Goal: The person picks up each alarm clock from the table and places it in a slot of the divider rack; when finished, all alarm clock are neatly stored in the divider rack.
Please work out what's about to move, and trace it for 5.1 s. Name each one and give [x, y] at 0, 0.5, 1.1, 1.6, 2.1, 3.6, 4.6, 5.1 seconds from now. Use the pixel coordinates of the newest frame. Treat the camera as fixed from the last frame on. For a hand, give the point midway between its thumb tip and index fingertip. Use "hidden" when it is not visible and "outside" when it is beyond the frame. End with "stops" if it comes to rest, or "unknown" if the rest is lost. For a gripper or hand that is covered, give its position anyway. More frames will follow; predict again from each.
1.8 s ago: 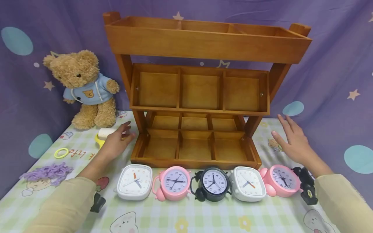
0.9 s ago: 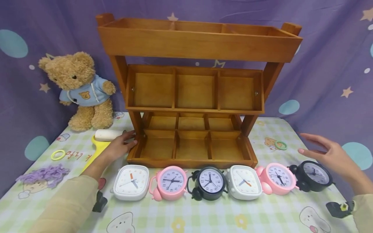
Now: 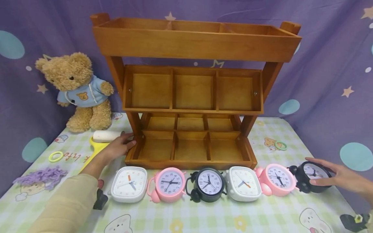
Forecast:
black twin-bell alarm clock: [313, 176] [312, 176] [316, 169] [311, 159] [292, 152] [203, 135] [160, 137] [152, 141]
right hand: [302, 167] [301, 170] [304, 163] [300, 152] [283, 146] [198, 130] [154, 132] [146, 136]

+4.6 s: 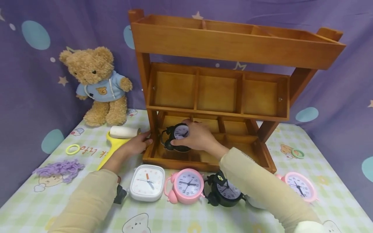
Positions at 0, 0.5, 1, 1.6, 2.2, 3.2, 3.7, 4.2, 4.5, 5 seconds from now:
black twin-bell alarm clock: [181, 137] [171, 140] [170, 143] [171, 145] [175, 146] stops
right hand: [173, 132] [165, 135] [165, 139] [164, 142] [170, 135] [202, 133] [225, 134] [251, 141] [267, 148] [287, 166]

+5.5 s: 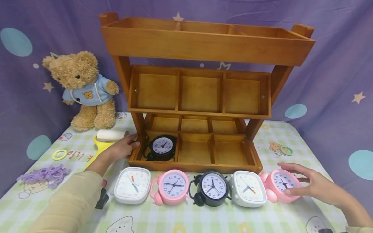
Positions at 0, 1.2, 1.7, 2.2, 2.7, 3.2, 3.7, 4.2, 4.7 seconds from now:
pink twin-bell alarm clock: [283, 185] [291, 182] [288, 171] [263, 155] [231, 145] [207, 142] [197, 144] [194, 147] [194, 149]
right hand: [279, 177] [282, 178] [280, 166] [257, 153] [225, 143] [202, 141] [189, 144] [186, 148] [186, 151]

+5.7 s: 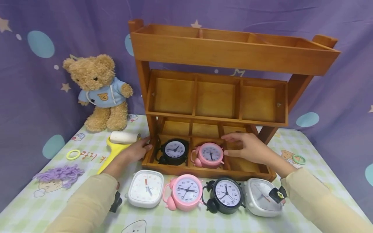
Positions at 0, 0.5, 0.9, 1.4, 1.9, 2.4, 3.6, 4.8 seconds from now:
white square alarm clock: [263, 197] [263, 197] [263, 197] [263, 197] [263, 197] [263, 197] [264, 196] [269, 172]
right hand: [219, 146] [237, 151] [253, 156] [270, 170] [272, 185] [267, 194] [261, 197] [269, 172]

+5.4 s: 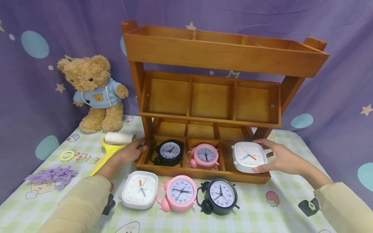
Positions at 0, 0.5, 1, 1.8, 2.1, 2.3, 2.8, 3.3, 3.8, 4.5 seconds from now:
white square alarm clock: [250, 157] [243, 156] [239, 157] stops
right hand: [249, 156] [241, 156] [237, 157] [237, 152] [238, 152] [238, 157] [232, 175] [225, 188] [218, 193] [215, 195]

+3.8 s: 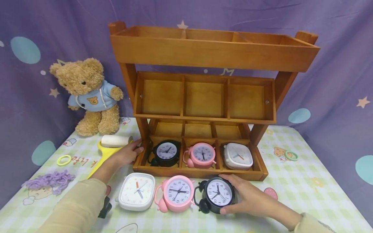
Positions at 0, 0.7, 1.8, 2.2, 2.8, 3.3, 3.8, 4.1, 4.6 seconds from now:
black twin-bell alarm clock: [219, 194] [219, 195] [230, 173] [222, 151] [191, 117] [172, 96] [161, 93] [160, 94] [160, 96]
right hand: [215, 192] [212, 194] [223, 174] [215, 153] [186, 119] [166, 97] [155, 92] [155, 93] [156, 96]

